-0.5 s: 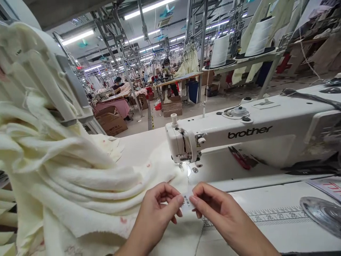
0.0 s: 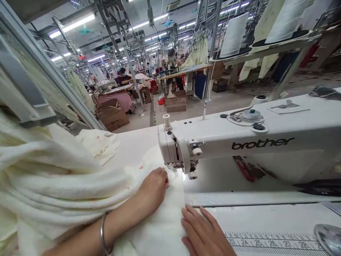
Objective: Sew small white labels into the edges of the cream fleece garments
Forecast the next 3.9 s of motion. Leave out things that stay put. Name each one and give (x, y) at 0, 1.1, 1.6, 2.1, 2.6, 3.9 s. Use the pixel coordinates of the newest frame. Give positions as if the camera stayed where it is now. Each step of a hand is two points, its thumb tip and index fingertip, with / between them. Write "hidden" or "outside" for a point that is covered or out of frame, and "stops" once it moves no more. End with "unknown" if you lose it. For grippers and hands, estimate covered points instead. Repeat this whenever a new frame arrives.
small white label: hidden (179, 189) (179, 189) (177, 188) (178, 191) (179, 181)
cream fleece garment: (91, 196) (108, 188) (109, 188) (103, 188) (103, 185) (108, 184)
left hand: (163, 183)/(167, 184) (176, 184)/(175, 188) (176, 184)/(174, 188) (163, 191)/(170, 182) (170, 215)/(180, 195) (169, 203)/(178, 187)
right hand: (189, 231)/(179, 224) (185, 215)/(185, 193) (185, 214)/(183, 193) stops

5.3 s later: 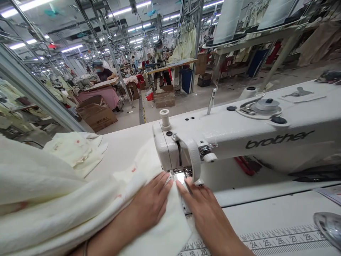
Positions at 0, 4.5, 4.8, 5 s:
cream fleece garment: (91, 206) outside stops
right hand: (201, 198)/(178, 183) outside outside (269, 241)/(251, 229)

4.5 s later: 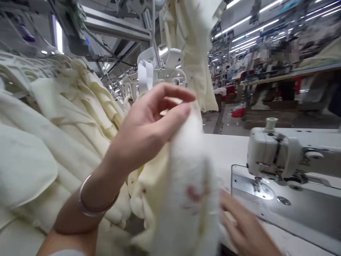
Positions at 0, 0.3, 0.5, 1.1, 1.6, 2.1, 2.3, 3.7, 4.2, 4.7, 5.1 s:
small white label: hidden hidden hidden hidden hidden hidden hidden hidden (188, 99) (270, 179) (264, 187)
cream fleece garment: (176, 185) (186, 183) (191, 192) (192, 181) (190, 180) (189, 179) (181, 170) (174, 144) stops
left hand: (184, 102)/(189, 96) (268, 145)/(280, 135) (233, 185)/(232, 189) (208, 180)/(205, 184) unknown
right hand: (212, 208)/(198, 196) outside/(291, 253) outside outside unknown

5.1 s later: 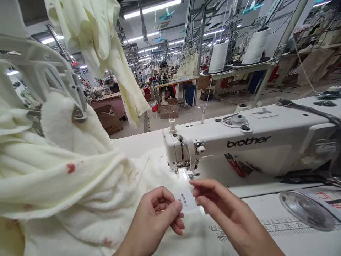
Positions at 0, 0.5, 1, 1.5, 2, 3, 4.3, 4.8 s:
small white label: (186, 201) (190, 206) (184, 183) (181, 186) (182, 190) (182, 189) (184, 190) (185, 190)
cream fleece garment: (85, 188) (85, 188) (97, 191) (99, 193) (104, 189) (104, 190) (107, 187) (107, 188)
left hand: (187, 202)/(178, 211) (187, 199)/(182, 205) (183, 182)/(179, 188) (176, 182)/(175, 186) (179, 185)/(178, 190) (176, 187)/(175, 183) (178, 212)/(185, 194) (178, 213)/(186, 194)
right hand: (201, 195)/(191, 188) (192, 198)/(197, 213) (205, 201)/(200, 198) (196, 208)/(191, 205) (196, 204)/(188, 193) (197, 202)/(188, 192) (198, 201)/(188, 192) (198, 197)/(191, 189)

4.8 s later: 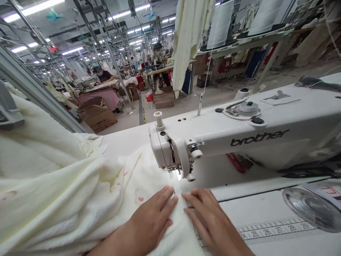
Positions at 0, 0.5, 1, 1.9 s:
small white label: (177, 193) (171, 179) hidden hidden
cream fleece garment: (85, 199) (81, 193) (82, 194) (87, 189)
left hand: (170, 219)/(178, 198) (164, 204)/(171, 186) (163, 202)/(171, 184) (162, 190)/(168, 178)
right hand: (191, 202)/(183, 191) (186, 171)/(176, 172) (198, 193)/(173, 179) (195, 192)/(174, 180)

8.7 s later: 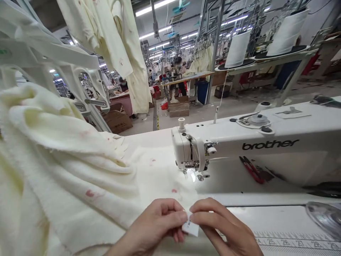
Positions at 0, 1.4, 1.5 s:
small white label: (191, 225) (182, 185) (187, 183)
cream fleece garment: (83, 181) (111, 182) (115, 183)
left hand: (188, 209)/(184, 222) (180, 180)/(181, 182) (183, 179)/(183, 183)
right hand: (203, 223)/(194, 222) (200, 213)/(197, 213) (204, 208)/(201, 212)

